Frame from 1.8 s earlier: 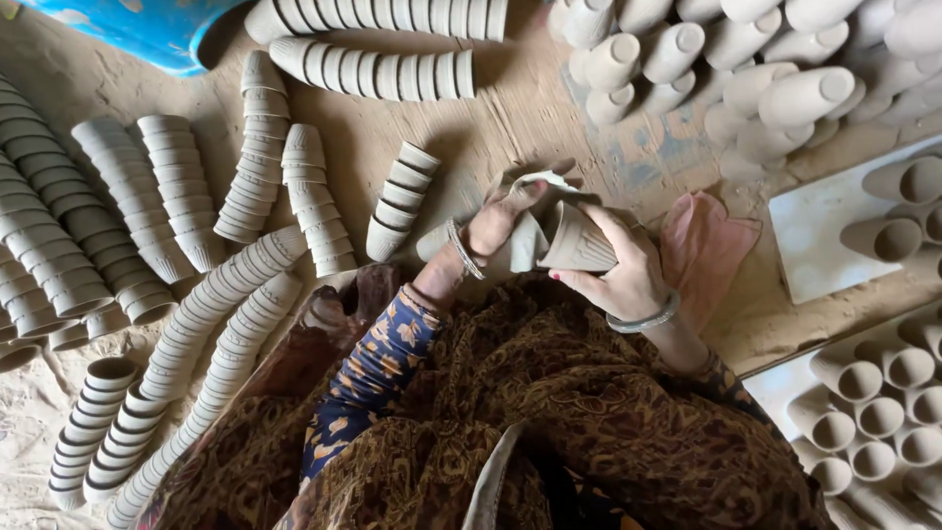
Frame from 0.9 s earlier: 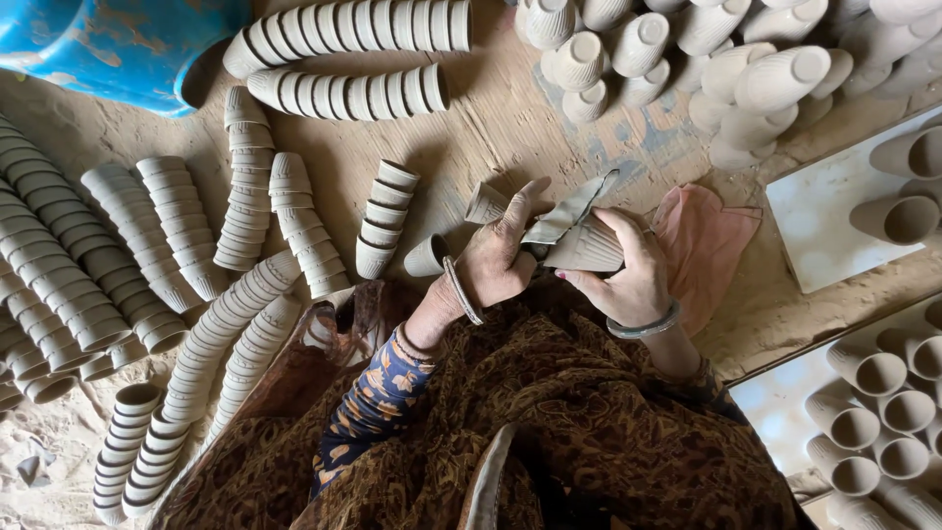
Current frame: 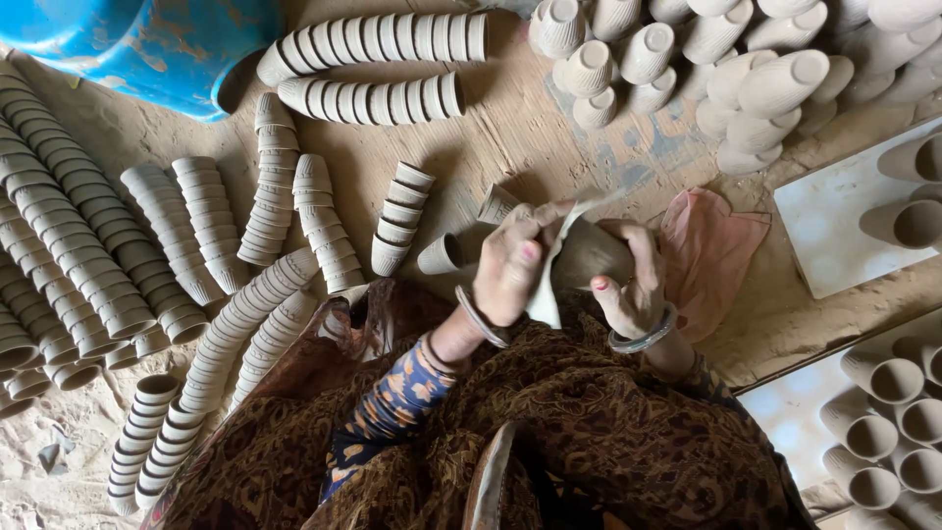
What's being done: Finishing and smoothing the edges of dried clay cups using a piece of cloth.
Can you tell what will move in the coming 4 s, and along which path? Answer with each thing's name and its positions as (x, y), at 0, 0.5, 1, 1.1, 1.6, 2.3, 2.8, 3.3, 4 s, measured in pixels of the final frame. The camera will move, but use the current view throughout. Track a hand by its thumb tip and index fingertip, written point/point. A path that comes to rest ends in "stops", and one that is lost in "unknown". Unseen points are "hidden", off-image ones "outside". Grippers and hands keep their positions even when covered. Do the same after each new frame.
grey-green smoothing cloth: (556, 262) (558, 273) (557, 271) (542, 292) (553, 277) (498, 231) (553, 219) (460, 172) (476, 211)
ribbed clay cup: (592, 256) (578, 266) (570, 265) (556, 295) (566, 255) (580, 230) (520, 186) (431, 140) (439, 153)
ribbed clay cup: (499, 206) (499, 206) (499, 206) (499, 206) (499, 206) hidden hidden (522, 215) (559, 219)
left hand: (540, 254)/(569, 214) (560, 262)/(574, 226) (540, 246)/(559, 222) (532, 228)/(560, 222) (546, 215)/(575, 210) (484, 185)/(512, 188) (551, 221)/(557, 188) (469, 175)/(460, 158) (471, 176)/(483, 167)
right hand: (588, 280)/(603, 226) (577, 249)/(582, 239) (577, 247)/(582, 239) (572, 259)/(577, 243) (597, 236)/(597, 230) (618, 225)/(605, 211) (598, 223)/(600, 204) (532, 244)/(554, 207) (561, 251)/(574, 203)

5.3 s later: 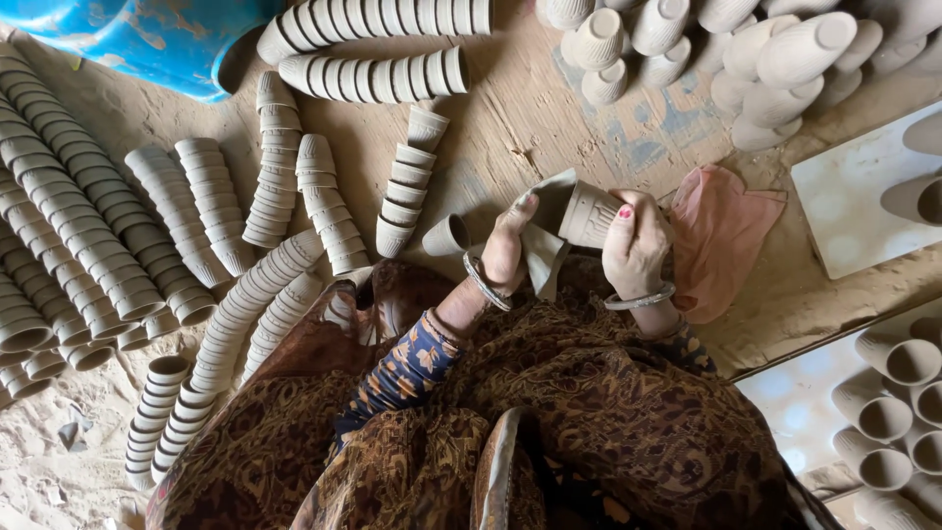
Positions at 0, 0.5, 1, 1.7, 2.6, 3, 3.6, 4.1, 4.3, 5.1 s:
grey-green smoothing cloth: (545, 236) (555, 224) (580, 245) (552, 272) (514, 250) (540, 186) stops
ribbed clay cup: (592, 216) (581, 235) (603, 249) (576, 251) (595, 208) (606, 155) (477, 87) (478, 82) (485, 80) (485, 98)
left hand: (530, 199)/(553, 188) (540, 211)/(539, 171) (574, 249)/(557, 181) (546, 217)/(567, 206) (514, 195)/(510, 181) (447, 179)/(437, 153) (413, 234)/(408, 221) (422, 223)/(409, 195) (427, 195)/(408, 160) (473, 153)/(443, 110)
right hand: (630, 206)/(617, 195) (598, 221)/(597, 204) (593, 220)/(579, 216) (584, 220)/(588, 216) (593, 234)/(613, 174) (598, 149)/(607, 116) (470, 98)/(481, 97) (469, 104)/(478, 97) (476, 101)/(485, 93) (485, 101)/(498, 101)

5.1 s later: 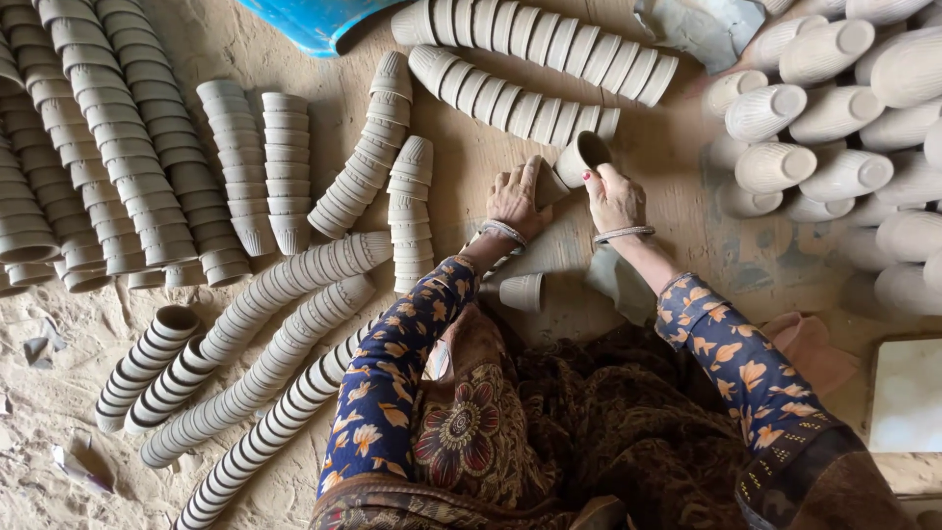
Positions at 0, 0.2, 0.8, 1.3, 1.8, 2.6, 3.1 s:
ribbed clay cup: (551, 180) (552, 186) (557, 203) (487, 222) (417, 362) hidden hidden
ribbed clay cup: (581, 159) (576, 173) (574, 194) (515, 197) (436, 333) (381, 447) hidden
short stack of nested clay cups: (515, 228) (526, 222) (524, 223) (454, 254) (407, 391) (364, 488) hidden
left hand: (550, 211)/(536, 156) (550, 219)/(537, 162) (507, 271)/(482, 216) (463, 293)/(425, 250) (420, 408)/(397, 393) (385, 510)/(338, 510) (357, 439)/(329, 417)
right hand: (588, 170)/(598, 172) (583, 171)/(591, 175) (587, 181)/(592, 184) (532, 200)/(533, 204) (438, 344)/(448, 343) (413, 434)/(415, 434) (447, 359)/(450, 359)

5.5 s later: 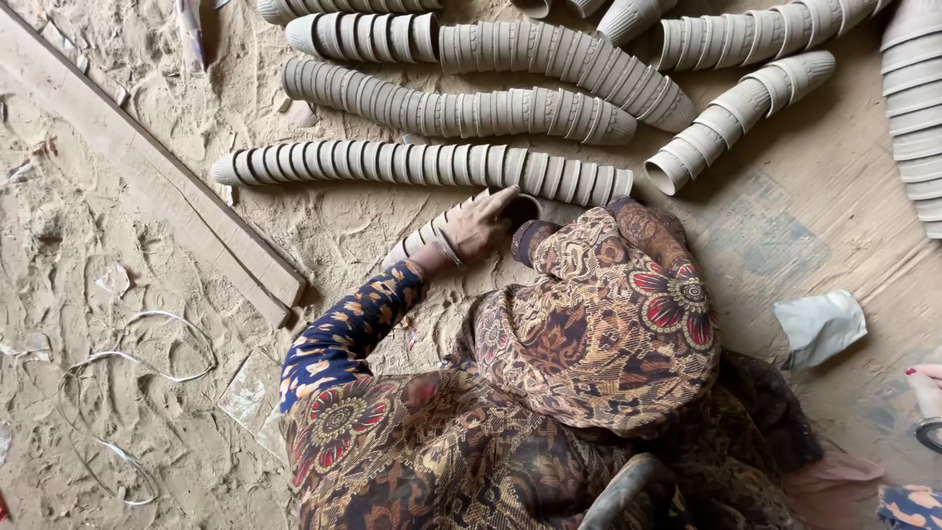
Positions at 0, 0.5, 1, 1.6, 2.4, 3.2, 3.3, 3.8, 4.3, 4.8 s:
grey-green smoothing cloth: (820, 327) (820, 327) (820, 327) (820, 327) (839, 303) outside outside outside outside outside
left hand: (506, 232)/(506, 225) (499, 219)/(488, 218) (512, 175)/(510, 169) (941, 261)/outside (782, 317)/(831, 319) outside outside outside outside outside

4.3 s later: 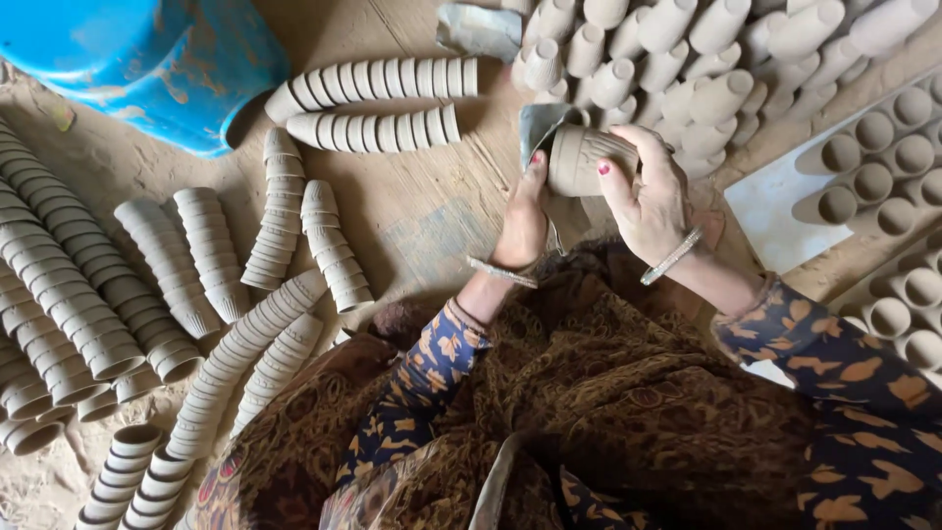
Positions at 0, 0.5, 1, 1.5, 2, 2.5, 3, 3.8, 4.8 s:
grey-green smoothing cloth: (539, 140) (515, 158) (554, 228) (557, 280) (565, 277) (558, 288) (526, 232) (513, 206) (554, 282)
ribbed clay cup: (589, 162) (608, 171) (614, 203) (614, 246) (612, 219) (607, 219) (582, 182) (516, 215) (516, 215)
ribbed clay cup: (612, 82) (612, 82) (612, 82) (612, 82) (612, 82) (612, 82) (612, 82) (644, 178) (603, 245)
left hand: (533, 155)/(556, 145) (516, 178)/(536, 154) (563, 204)/(554, 147) (553, 208)/(585, 204) (563, 204)/(595, 200) (566, 212)/(600, 237) (529, 213)/(541, 200) (495, 174)/(515, 155) (564, 215)/(587, 220)
right hand: (611, 161)/(623, 129) (601, 183)/(619, 140) (581, 214)/(593, 194) (584, 248)/(593, 237) (605, 228)/(611, 224) (589, 245)/(603, 232) (582, 216)/(596, 196) (638, 191)/(655, 158) (596, 244)/(606, 236)

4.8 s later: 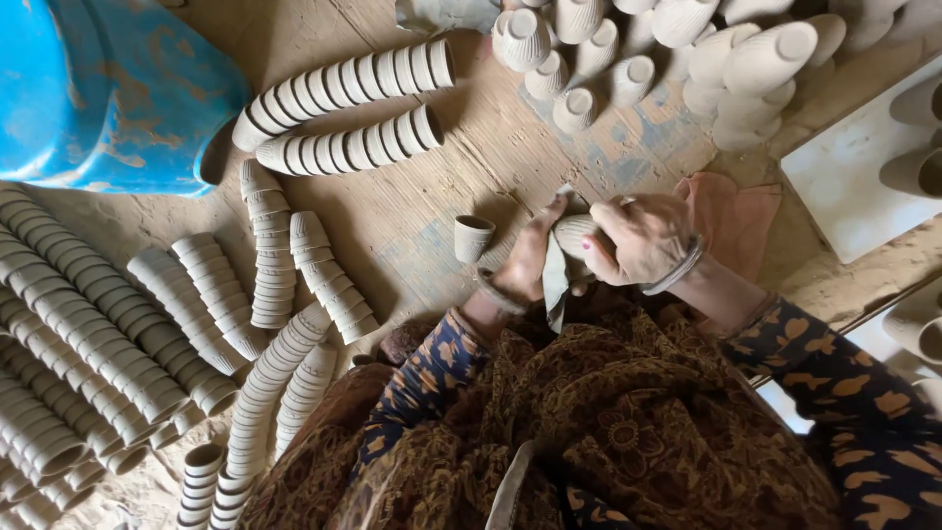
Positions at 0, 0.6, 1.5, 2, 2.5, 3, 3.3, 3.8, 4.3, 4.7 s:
grey-green smoothing cloth: (556, 265) (568, 272) (557, 238) (505, 198) (503, 248) (529, 201) (544, 234) (563, 275) (567, 279) (514, 208)
ribbed clay cup: (580, 238) (584, 234) (584, 179) (488, 187) (480, 204) (473, 223) (468, 235) stops
ribbed clay cup: (574, 109) (574, 109) (574, 109) (574, 109) (624, 77) (584, 104) (577, 199) (566, 249) (579, 239) (607, 206)
left hand: (556, 196)/(583, 196) (559, 204)/(587, 208) (554, 230)/(572, 217) (517, 204)/(517, 198) (520, 239)/(514, 237) (516, 160)/(546, 152) (530, 189)/(553, 170) (554, 213)/(578, 202) (553, 204)/(579, 204) (506, 198)/(490, 157)
right hand: (592, 223)/(604, 213) (597, 218)/(606, 209) (645, 168)/(630, 184) (652, 183)/(662, 172) (601, 142)/(614, 107) (600, 198)/(606, 163) (579, 228)/(588, 190) (588, 223)/(598, 210) (597, 223)/(606, 220) (635, 176)/(608, 197)

